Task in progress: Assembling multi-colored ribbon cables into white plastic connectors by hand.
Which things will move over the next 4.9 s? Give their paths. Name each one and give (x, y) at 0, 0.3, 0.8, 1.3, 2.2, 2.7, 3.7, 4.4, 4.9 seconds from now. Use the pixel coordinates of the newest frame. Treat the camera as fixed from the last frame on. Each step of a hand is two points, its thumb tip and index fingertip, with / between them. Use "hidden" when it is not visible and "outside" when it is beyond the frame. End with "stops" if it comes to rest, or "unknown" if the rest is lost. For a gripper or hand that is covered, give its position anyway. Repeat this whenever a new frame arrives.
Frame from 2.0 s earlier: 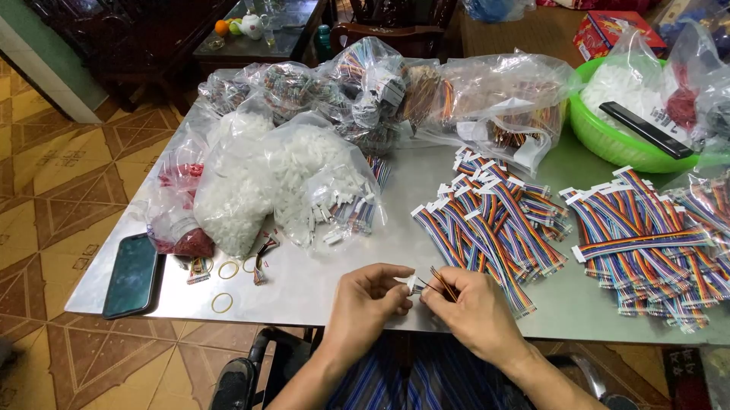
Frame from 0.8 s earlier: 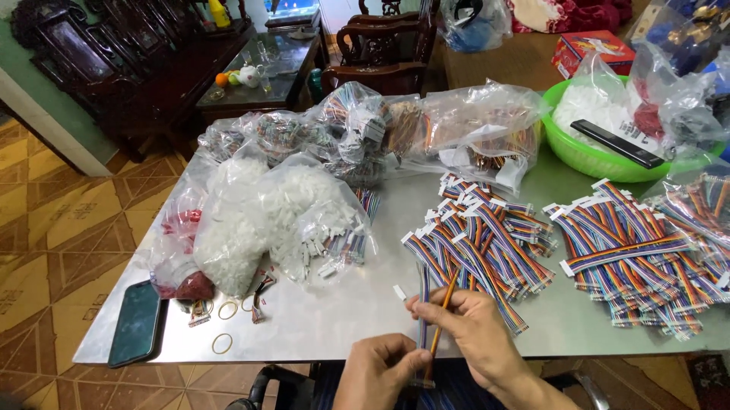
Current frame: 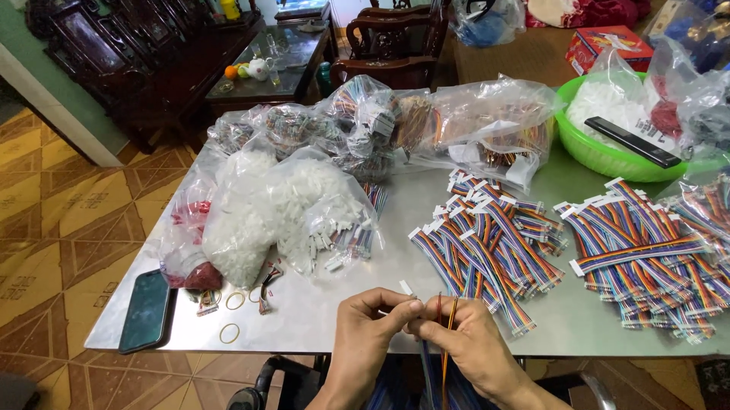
rainbow ribbon cable: (436, 362) (448, 363) (437, 327) (462, 341) (434, 306) (437, 308) (463, 347) (432, 306) (433, 307)
left hand: (423, 302)/(419, 309) (417, 302)/(413, 310) (403, 309)/(400, 323) (400, 302)/(413, 282) (401, 291)/(407, 283) (404, 293)/(411, 285) (408, 307)/(413, 294) stops
right hand: (410, 325)/(423, 335) (412, 319)/(407, 316) (408, 324)/(405, 328) (431, 296)/(428, 301) (418, 310)/(413, 308) (420, 308)/(429, 323) (422, 309)/(421, 317) stops

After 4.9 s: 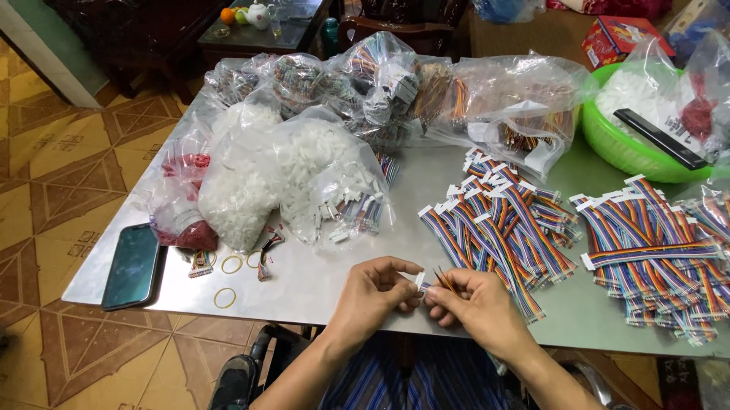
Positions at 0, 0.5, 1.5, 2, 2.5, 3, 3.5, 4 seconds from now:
rainbow ribbon cable: (445, 289) (445, 290) (442, 291) (457, 316) (426, 268) (438, 286) (445, 308) (443, 341)
white plastic connector: (420, 279) (420, 279) (422, 274) (426, 266) (413, 194) (436, 214) (429, 246) hidden
left hand: (420, 284)/(423, 275) (417, 284)/(424, 274) (423, 275)/(423, 291) (424, 268)/(426, 278) (437, 310)/(433, 322) (446, 334)/(431, 351) (446, 357)/(431, 347) (439, 287)/(430, 289)
right hand: (428, 290)/(428, 302) (425, 295)/(425, 300) (424, 288)/(413, 292) (427, 277)/(420, 282) (430, 304)/(428, 298) (442, 282)/(442, 282) (454, 268)/(449, 266) (427, 293)/(423, 302)

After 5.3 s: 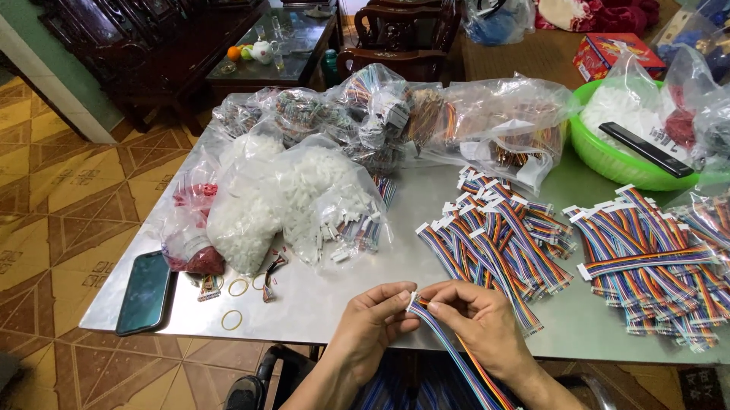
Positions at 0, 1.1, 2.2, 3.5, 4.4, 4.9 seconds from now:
rainbow ribbon cable: (459, 353) (462, 361) (448, 334) (481, 272) stops
white plastic connector: (411, 301) (420, 300) (403, 291) (433, 225) stops
clear bag of white connectors: (330, 202) (330, 202) (330, 202) (310, 182) (329, 201) (329, 201)
small bunch of loose ribbon cables: (374, 212) (374, 212) (374, 212) (375, 199) (393, 220) (396, 212)
pile of ribbon cables with connectors: (497, 236) (497, 236) (497, 236) (497, 236) (513, 227) (521, 230)
left hand: (411, 296)/(415, 289) (423, 303)/(422, 294) (405, 292)/(405, 283) (308, 209)/(319, 216) (413, 271)/(395, 258) (408, 256)/(396, 253)
right hand: (431, 306)/(426, 309) (436, 306)/(434, 312) (421, 319)/(412, 302) (343, 251)/(337, 230) (470, 263)/(461, 243) (461, 271)/(461, 248)

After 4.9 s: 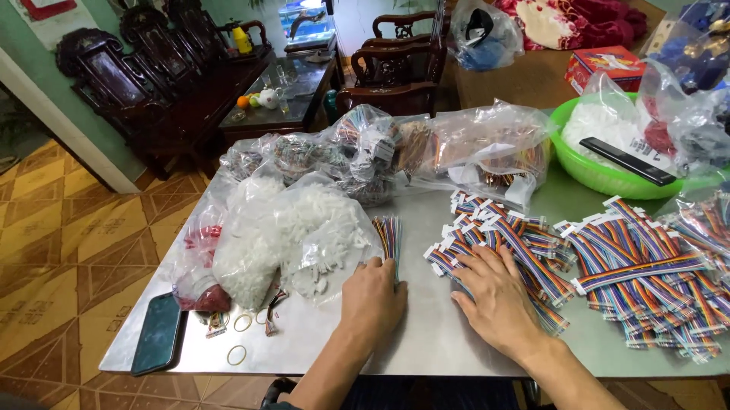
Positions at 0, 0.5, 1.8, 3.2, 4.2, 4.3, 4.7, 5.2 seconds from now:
small bunch of loose ribbon cables: (388, 241) (391, 261) stops
rainbow ribbon cable: hidden (381, 243) (410, 303) (441, 366) (443, 348) (438, 341) (463, 351) (461, 350)
left hand: (401, 283)/(390, 281) (376, 275)/(377, 262) (419, 347)/(400, 315) outside/(422, 354) (413, 331)/(410, 340) (409, 326)/(408, 335) (381, 282)/(398, 270) (392, 269)/(381, 247)
right hand: (454, 295)/(452, 272) (455, 295)/(455, 273) (412, 341)/(414, 351) (428, 324)/(437, 335) (412, 341)/(427, 362) (414, 342)/(414, 348) (433, 317)/(433, 324) (431, 320)/(434, 331)

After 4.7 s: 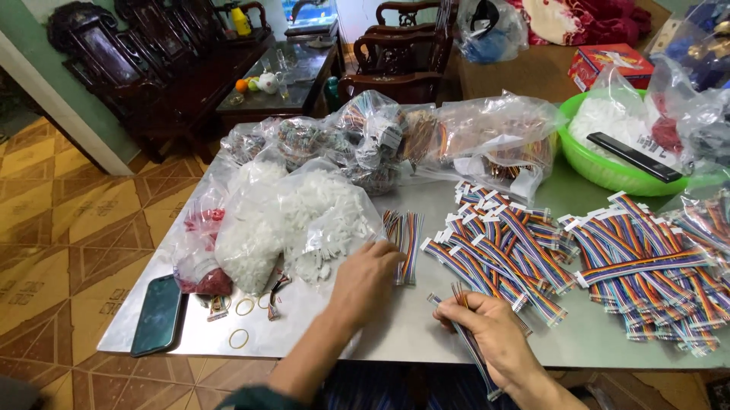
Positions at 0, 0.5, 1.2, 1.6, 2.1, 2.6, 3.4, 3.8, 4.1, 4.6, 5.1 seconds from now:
rainbow ribbon cable: (468, 339) (466, 339) (469, 339) (468, 338) (448, 312) (441, 317) (444, 318) stops
white plastic connector: hidden hidden hidden hidden (406, 308) (412, 310) (417, 319) stops
left hand: (387, 270)/(405, 258) (397, 257)/(386, 235) (390, 251)/(390, 250) (391, 247)/(390, 244) (410, 311)/(413, 301) (407, 305)/(418, 295) (414, 322)/(422, 303) (414, 321)/(420, 306) stops
right hand: (439, 306)/(438, 312) (437, 309)/(440, 319) (440, 309)/(442, 318) (439, 309)/(440, 317) (435, 315)/(442, 331) (426, 322)/(422, 329) (433, 325)/(433, 338) (429, 326)/(441, 343) (428, 323)/(431, 334) (430, 324)/(446, 341) (429, 322)/(434, 338)

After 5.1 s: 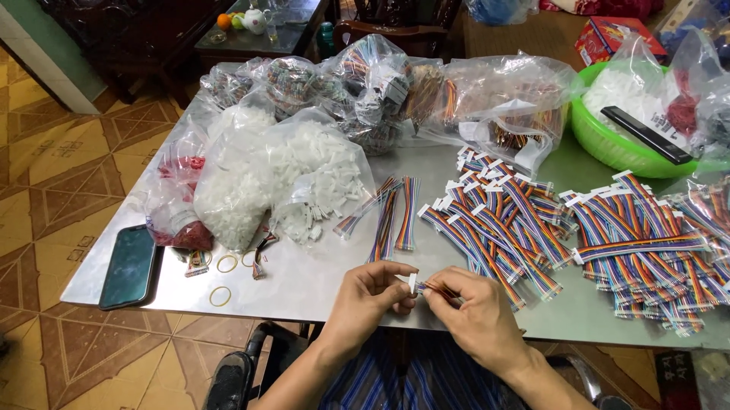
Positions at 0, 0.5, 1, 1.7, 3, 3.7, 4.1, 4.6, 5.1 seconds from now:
rainbow ribbon cable: (443, 293) (437, 287) (442, 294) (439, 286) (432, 288) (431, 288) (430, 286) (428, 287) (437, 314)
left hand: (410, 283)/(416, 274) (414, 290)/(422, 281) (413, 286)/(417, 277) (413, 284)/(417, 277) (412, 282)/(418, 277) (414, 284)/(418, 278) (409, 273)/(417, 275) (413, 272)/(416, 286) (414, 272)/(402, 293)
right hand: (428, 290)/(431, 307) (427, 296)/(430, 304) (428, 292)/(425, 299) (426, 290)/(429, 302) (420, 290)/(421, 303) (420, 293)/(418, 301) (421, 288)/(423, 303) (417, 287)/(407, 290) (412, 292)/(412, 298)

